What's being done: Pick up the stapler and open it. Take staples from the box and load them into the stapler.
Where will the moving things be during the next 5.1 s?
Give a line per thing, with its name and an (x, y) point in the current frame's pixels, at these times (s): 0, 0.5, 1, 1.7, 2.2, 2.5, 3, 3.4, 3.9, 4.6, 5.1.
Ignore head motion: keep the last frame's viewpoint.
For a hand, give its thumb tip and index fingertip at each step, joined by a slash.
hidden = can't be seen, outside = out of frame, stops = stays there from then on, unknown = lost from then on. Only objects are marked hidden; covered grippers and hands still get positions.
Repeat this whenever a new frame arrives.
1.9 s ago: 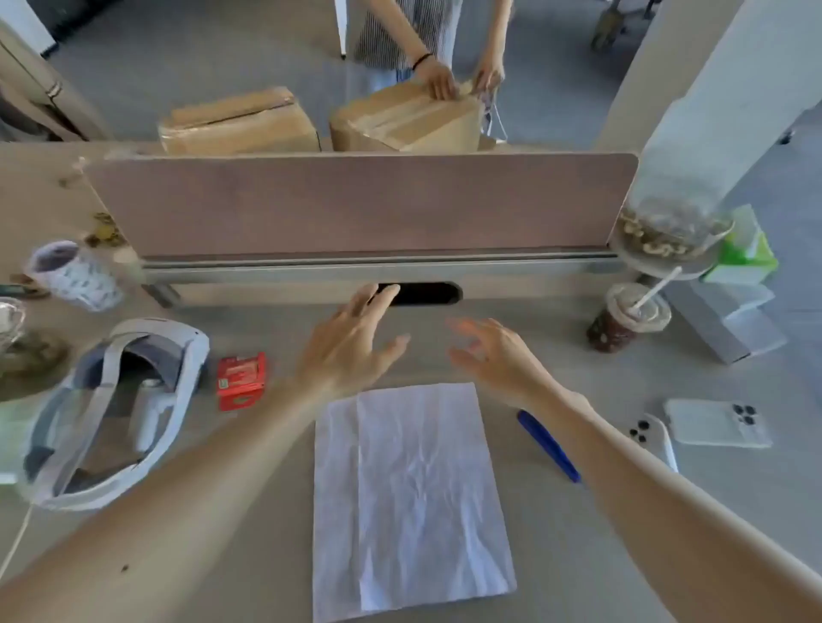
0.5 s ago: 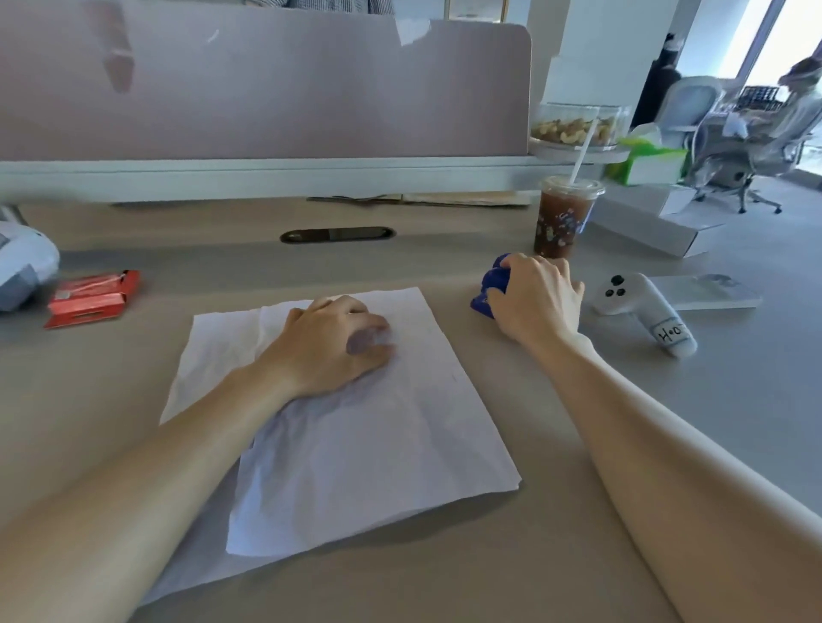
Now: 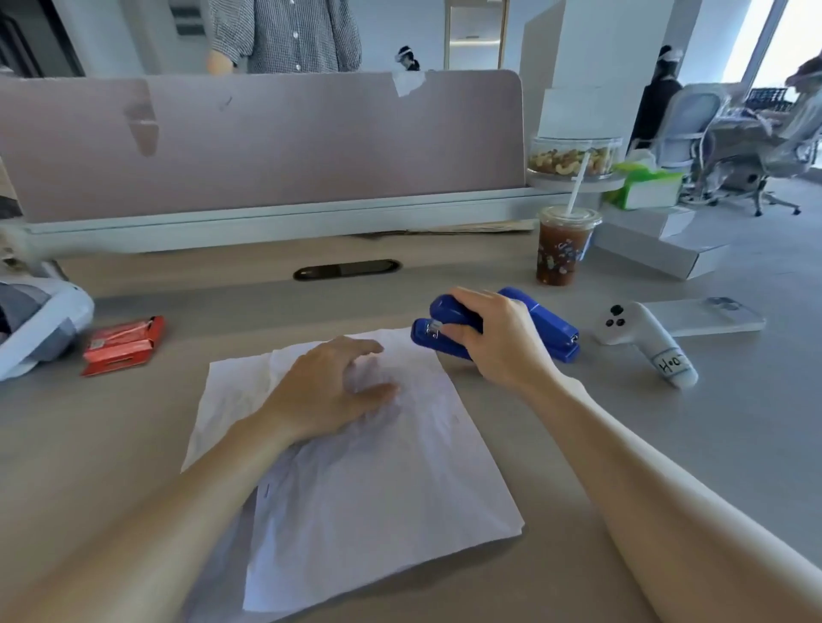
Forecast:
blue stapler: (452, 329) (331, 389) (348, 385) (374, 383) (331, 394) (250, 388) stops
red staple box: (123, 344) (123, 344) (123, 344) (123, 344) (123, 344) (123, 344) (123, 344) (141, 368) (139, 372) stops
left hand: (399, 388)/(384, 351) (351, 399)/(337, 395) (355, 399)/(340, 395) (335, 403)/(327, 395) (317, 392)/(310, 380) (184, 366)/(178, 369) (131, 378)/(136, 363) (107, 368)/(108, 360) (91, 380)/(117, 351) stops
right hand: (448, 323)/(448, 319) (338, 381)/(332, 383) (370, 336)/(357, 318) (453, 380)/(442, 354) (395, 349)/(394, 355) (278, 350)/(284, 356) (175, 352)/(175, 364) (142, 354)/(154, 352) (164, 363)/(132, 373) (159, 373)/(151, 367) (147, 368)/(144, 369)

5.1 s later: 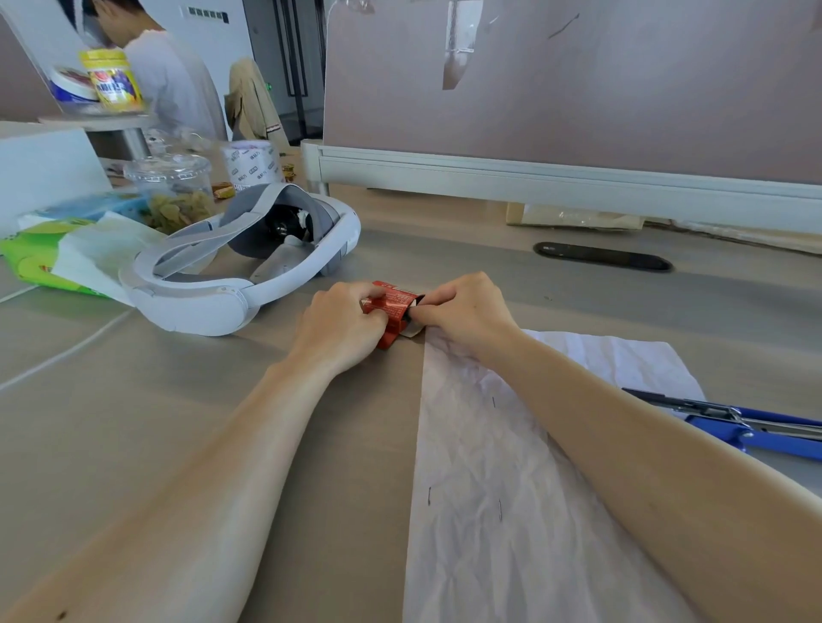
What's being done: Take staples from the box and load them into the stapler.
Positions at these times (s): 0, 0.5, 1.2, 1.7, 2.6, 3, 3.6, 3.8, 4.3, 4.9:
red staple box: (396, 312) (395, 311) (397, 312) (401, 308) (423, 316) stops
strip of staples: hidden hidden hidden (425, 305) (438, 312) (436, 314) (412, 291) (409, 287) (415, 294) (420, 295)
left hand: (374, 309)/(388, 283) (376, 311)/(391, 284) (380, 311)/(394, 284) (405, 312)/(405, 293) (424, 312)/(428, 307) (420, 307)/(423, 305) (406, 289)/(415, 282) (400, 287)/(409, 270) (413, 297)/(421, 286) (410, 296)/(419, 292)
right hand: (415, 311)/(411, 311) (414, 313)/(410, 311) (421, 316)/(433, 322) (443, 296)/(434, 293) (460, 301)/(448, 295) (452, 303)/(444, 300) (438, 302)/(433, 296) (436, 281)/(420, 278) (421, 292)/(425, 294) (428, 284)/(428, 292)

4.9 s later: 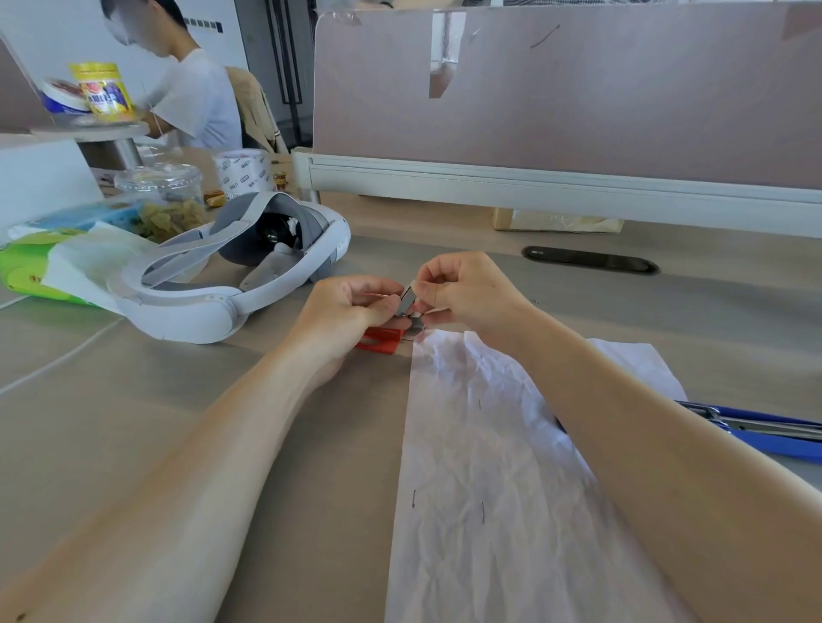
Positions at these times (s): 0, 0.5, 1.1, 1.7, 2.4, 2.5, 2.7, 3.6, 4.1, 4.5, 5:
blue stapler: (738, 429) (738, 429) (738, 429) (738, 429) (738, 429) (728, 464) (706, 459) (699, 460) (692, 458) (728, 460) (738, 461)
strip of staples: (407, 301) (435, 288) (501, 290) (601, 294) (633, 399) (628, 407) (623, 411) (622, 413) (619, 419) (615, 413) (615, 413)
left hand: (397, 301)/(406, 297) (414, 301)/(408, 304) (423, 308)/(413, 305) (609, 311)/(622, 297) (642, 430)/(634, 387) (629, 448)/(614, 398) (621, 456)/(599, 424) (616, 456)/(601, 423) (617, 454)/(603, 424) (618, 457)/(605, 431) (643, 465)/(605, 432)
right hand: (415, 290)/(415, 297) (447, 277)/(446, 282) (454, 275)/(455, 266) (613, 300)/(611, 291) (667, 408)/(659, 404) (661, 416)/(656, 413) (657, 417)/(650, 418) (657, 419)/(651, 418) (638, 445)/(604, 423) (786, 456)/(747, 390) outside

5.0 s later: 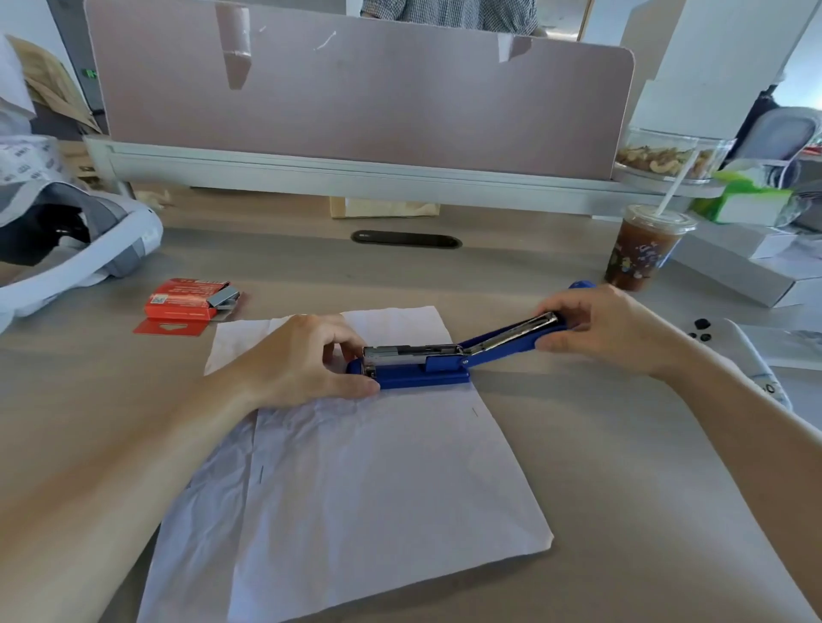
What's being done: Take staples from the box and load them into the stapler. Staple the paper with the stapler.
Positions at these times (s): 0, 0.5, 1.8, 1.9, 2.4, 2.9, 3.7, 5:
blue stapler: (434, 365) (407, 357) (525, 349) (531, 350) (538, 351) (533, 349) (541, 351) (522, 360)
white paper sheet: (379, 460) (379, 460) (379, 460) (379, 460) (374, 454) (384, 459) (397, 477) (406, 490)
left hand: (382, 383)/(372, 368) (379, 383)/(371, 363) (376, 398)/(381, 345) (377, 399)/(385, 344) (434, 329)/(400, 311) (440, 326)/(432, 330) (471, 347)/(464, 342) (463, 347)/(462, 347)
right hand: (537, 348)/(531, 334) (402, 305)/(396, 281) (518, 345)/(519, 347) (523, 344)/(520, 341) (526, 347)/(518, 339) (526, 346)/(521, 345) (521, 310)/(536, 348) (500, 334)/(499, 351)

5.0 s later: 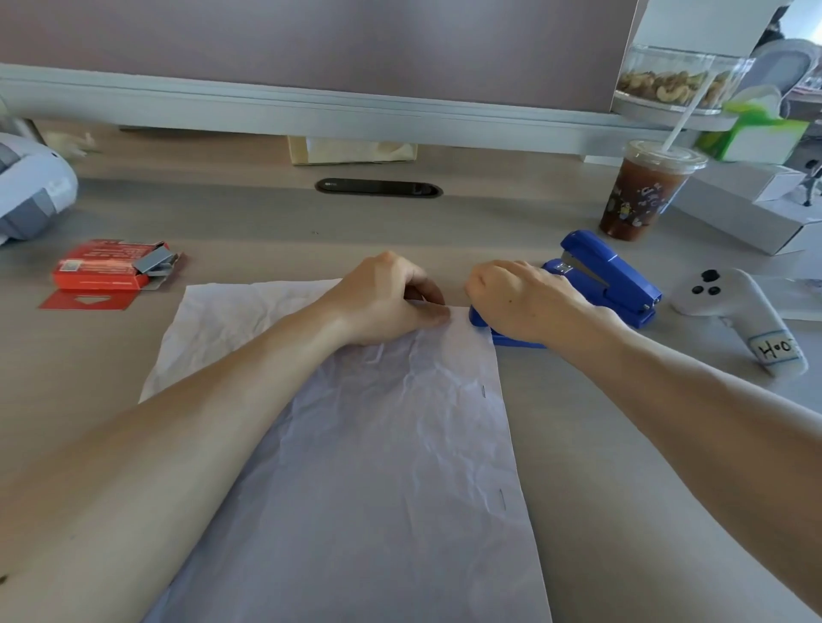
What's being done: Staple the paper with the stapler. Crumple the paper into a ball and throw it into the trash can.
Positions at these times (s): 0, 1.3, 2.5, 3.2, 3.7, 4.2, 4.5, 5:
blue stapler: (514, 325) (546, 304) stops
white paper sheet: (385, 469) (376, 427) (466, 423) (483, 427) (463, 416) (501, 384) (493, 362) (481, 282)
left hand: (445, 311)/(444, 311) (444, 280)/(435, 280) (496, 267)/(500, 278) (514, 275)/(525, 254) (506, 254)/(492, 240) (433, 182)/(424, 216) (417, 225)/(427, 267) (413, 252)/(432, 240)
right hand: (488, 295)/(486, 315) (557, 222)/(541, 240) (525, 278)/(520, 280) (538, 253)/(533, 263) (512, 272)/(509, 250) (545, 249)/(532, 258) (589, 225)/(575, 240) (552, 272)/(541, 245)

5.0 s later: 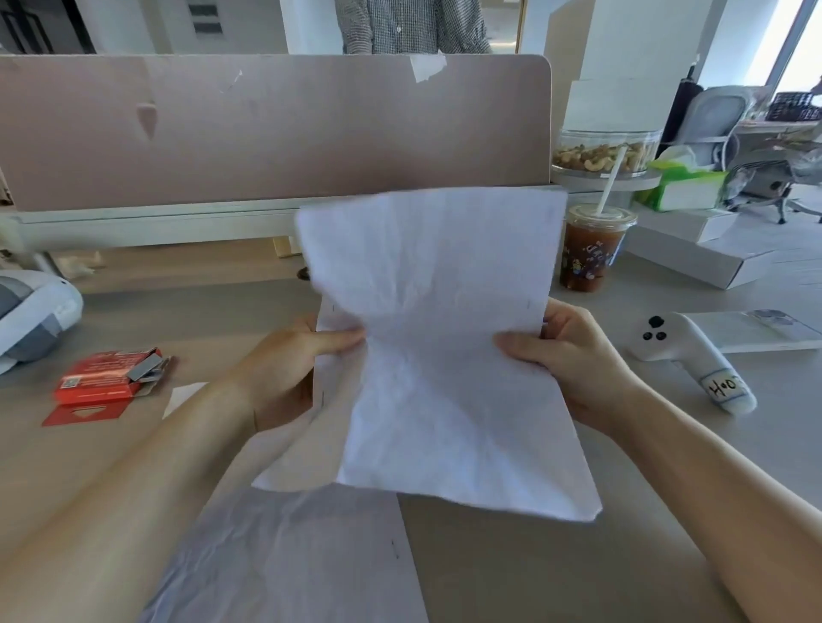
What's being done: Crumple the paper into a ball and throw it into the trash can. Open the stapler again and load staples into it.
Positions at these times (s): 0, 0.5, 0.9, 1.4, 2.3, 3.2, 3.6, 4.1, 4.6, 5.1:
white paper sheet: (443, 353) (451, 371) (500, 343) outside outside outside outside hidden hidden hidden
left hand: (370, 339)/(387, 325) (436, 336)/(449, 342) (571, 355)/(566, 284) outside outside outside unknown
right hand: (499, 341)/(484, 318) (542, 339)/(505, 335) (577, 352)/(540, 292) outside unknown

